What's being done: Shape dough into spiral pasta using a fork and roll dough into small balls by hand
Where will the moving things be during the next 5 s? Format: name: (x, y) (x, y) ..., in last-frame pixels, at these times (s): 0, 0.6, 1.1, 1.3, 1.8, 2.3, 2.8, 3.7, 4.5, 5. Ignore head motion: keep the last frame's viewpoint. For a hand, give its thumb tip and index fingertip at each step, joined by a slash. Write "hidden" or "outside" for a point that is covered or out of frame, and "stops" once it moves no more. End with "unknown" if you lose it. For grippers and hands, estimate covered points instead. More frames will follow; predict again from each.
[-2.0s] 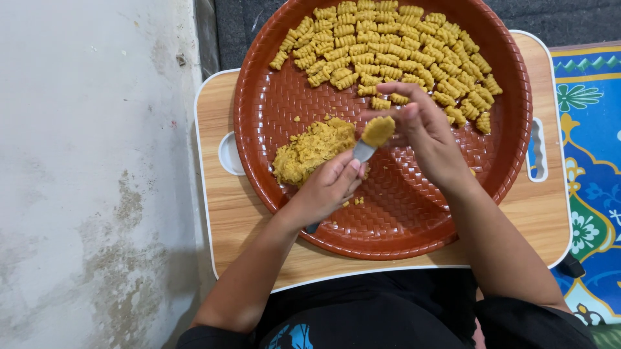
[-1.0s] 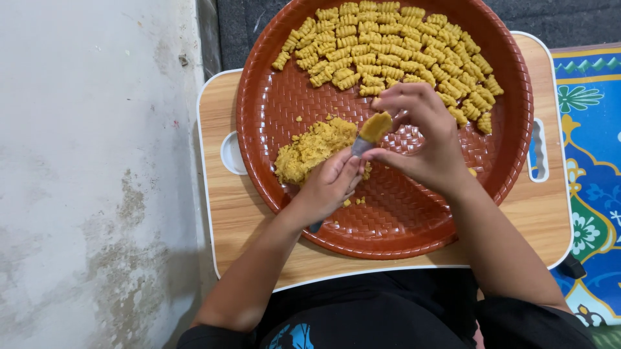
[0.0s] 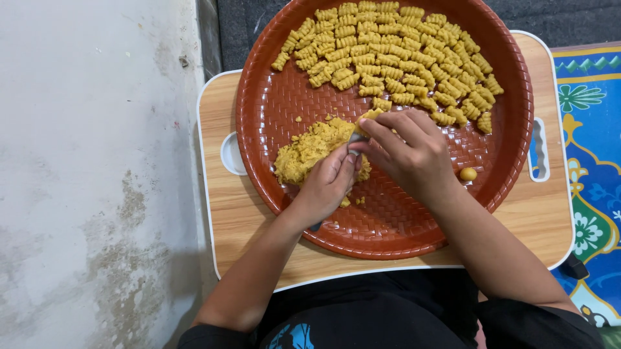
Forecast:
right hand: (356, 135)/(362, 124) (366, 128)/(358, 129) (369, 130)/(359, 131) (367, 129)/(361, 131) (368, 125)/(362, 125) (368, 127)/(368, 126) (367, 126)/(365, 124) (369, 120)/(372, 116) (370, 116)/(376, 112) (365, 126)/(378, 109)

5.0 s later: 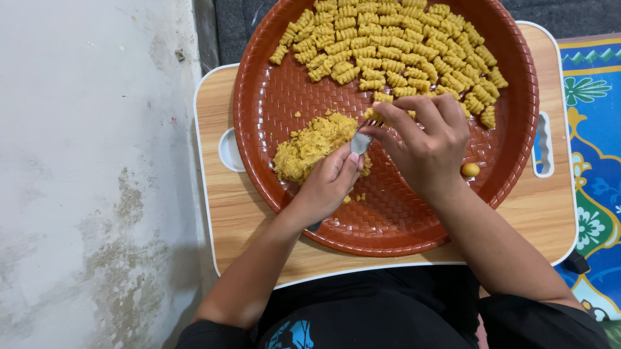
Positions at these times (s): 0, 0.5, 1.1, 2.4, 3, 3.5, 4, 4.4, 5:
metal fork: (357, 149) (358, 150) (359, 151) (338, 134) (339, 133) (341, 134) (350, 145) (353, 147) (362, 152)
yellow dough piece: (375, 114) (379, 112) (381, 114) hidden (471, 130) (481, 127) stops
yellow dough ball: (471, 170) (471, 170) (471, 170) (471, 170) (471, 170) (438, 158) (400, 144) (365, 132) (378, 131)
left hand: (352, 156)/(362, 171) (354, 155)/(363, 171) (355, 158)/(364, 173) (341, 143)/(347, 157) (342, 142)/(346, 157) (345, 144)/(349, 159) (348, 153)/(357, 166) (352, 157)/(362, 168) (357, 161)/(366, 174)
right hand: (366, 122)/(379, 105) (373, 115)/(381, 103) (367, 120)/(370, 100) (428, 87)/(439, 59) (464, 133)/(485, 124) (460, 169)/(474, 161) (351, 138)/(355, 126) (356, 144)/(372, 86) (371, 136)/(393, 90)

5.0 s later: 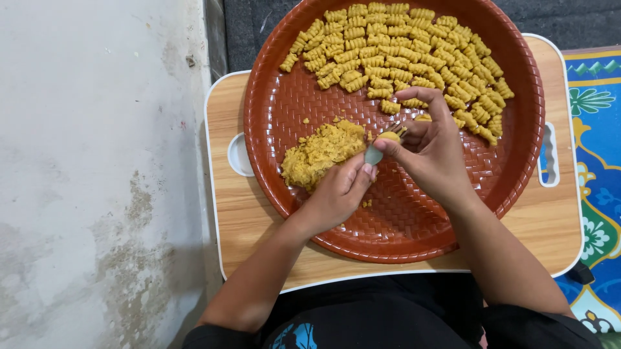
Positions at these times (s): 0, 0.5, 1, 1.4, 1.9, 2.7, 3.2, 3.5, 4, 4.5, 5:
yellow dough ball: (388, 139) (389, 146) (392, 143) (395, 145) (398, 139) (392, 147) (393, 148) (392, 148) (394, 149) (382, 127) (380, 125)
left hand: (366, 168)/(375, 181) (368, 169)/(376, 185) (367, 170)/(372, 185) (370, 173)/(377, 187) (370, 170)/(380, 183) (371, 170)/(378, 187) (372, 171)/(379, 190) (370, 169)/(377, 186) (372, 170)/(381, 188) (359, 160)/(370, 175) (357, 159)/(368, 175)
right hand: (380, 143)/(402, 99) (389, 131)/(405, 99) (390, 156)/(376, 127) (387, 153)/(378, 138) (381, 143)/(379, 127) (396, 135)/(409, 83) (390, 137)/(410, 77) (390, 138)/(412, 79) (387, 137)/(411, 79) (368, 141)/(375, 132) (379, 133)/(372, 136)

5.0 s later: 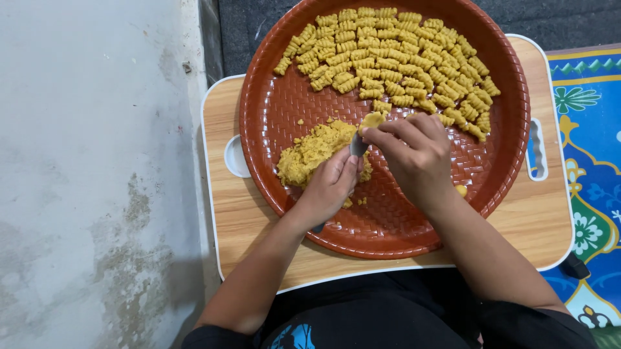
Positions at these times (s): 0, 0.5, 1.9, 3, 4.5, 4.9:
metal fork: (355, 152) (355, 152) (357, 153) (332, 133) (355, 166) (357, 170)
yellow dough ball: (372, 122) (370, 121) (375, 117) (417, 115) (403, 104) (403, 104)
yellow dough ball: (461, 190) (461, 190) (461, 190) (461, 190) (366, 148) (371, 148)
left hand: (351, 157)/(362, 172) (349, 157)/(361, 168) (354, 161)/(365, 174) (329, 138)/(340, 152) (350, 176)/(364, 187) (352, 182)/(363, 199)
right hand: (371, 130)/(365, 133) (375, 130)/(367, 133) (372, 121)/(375, 102) (412, 127)/(423, 108) (354, 161)/(366, 114) (356, 164)/(365, 121)

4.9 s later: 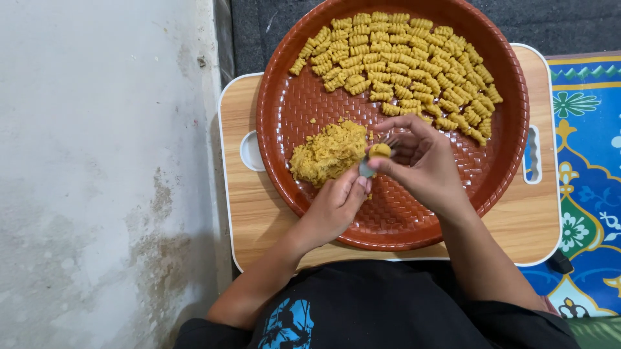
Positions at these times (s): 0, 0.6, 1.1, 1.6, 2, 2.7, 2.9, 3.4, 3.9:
metal fork: (366, 170) (361, 182) (359, 180) (361, 173) (359, 176) (357, 176) (358, 180) (355, 180) (347, 172)
yellow dough ball: (379, 151) (381, 166) (376, 162) (380, 153) (373, 159) (374, 159) (377, 163) (373, 162) (364, 152)
left hand: (361, 181)/(370, 196) (356, 189)/(362, 206) (353, 186)/(360, 204) (353, 185)/(361, 199) (351, 183)/(360, 202) (351, 187)/(357, 202) (352, 188)/(358, 207) (348, 187)/(356, 207) (343, 182)/(355, 197)
right hand: (366, 166)/(375, 126) (371, 186)/(362, 163) (370, 184)/(355, 151) (370, 163)/(366, 117) (372, 147)/(368, 102) (366, 191)/(361, 154) (368, 179)/(363, 161) (368, 176)/(362, 155) (346, 171)/(354, 134)

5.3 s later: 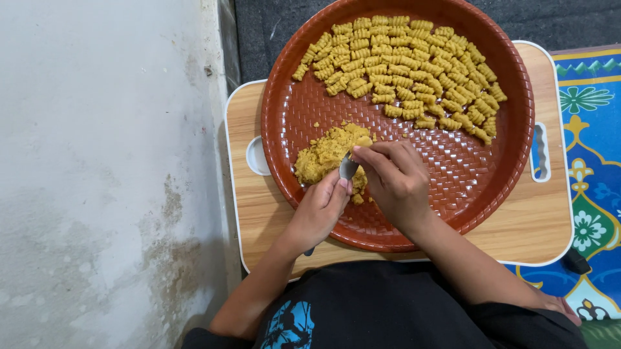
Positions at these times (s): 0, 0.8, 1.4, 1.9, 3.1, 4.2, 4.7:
metal fork: (346, 172) (345, 172) (345, 173) (348, 175) (357, 209) (286, 201) (295, 193)
yellow dough ball: (360, 148) (358, 147) (362, 141) (368, 145) (466, 140) stops
left hand: (340, 177)/(352, 194) (341, 178)/(351, 195) (340, 180)/(350, 197) (342, 183)/(351, 199) (348, 224)/(342, 232) (269, 206)/(263, 216) (282, 198)/(273, 196)
right hand: (360, 150)/(355, 150) (356, 147)/(356, 144) (358, 145)/(359, 136) (357, 148)/(365, 135) (443, 141)/(451, 129) (326, 157)/(324, 157) (341, 149)/(334, 139)

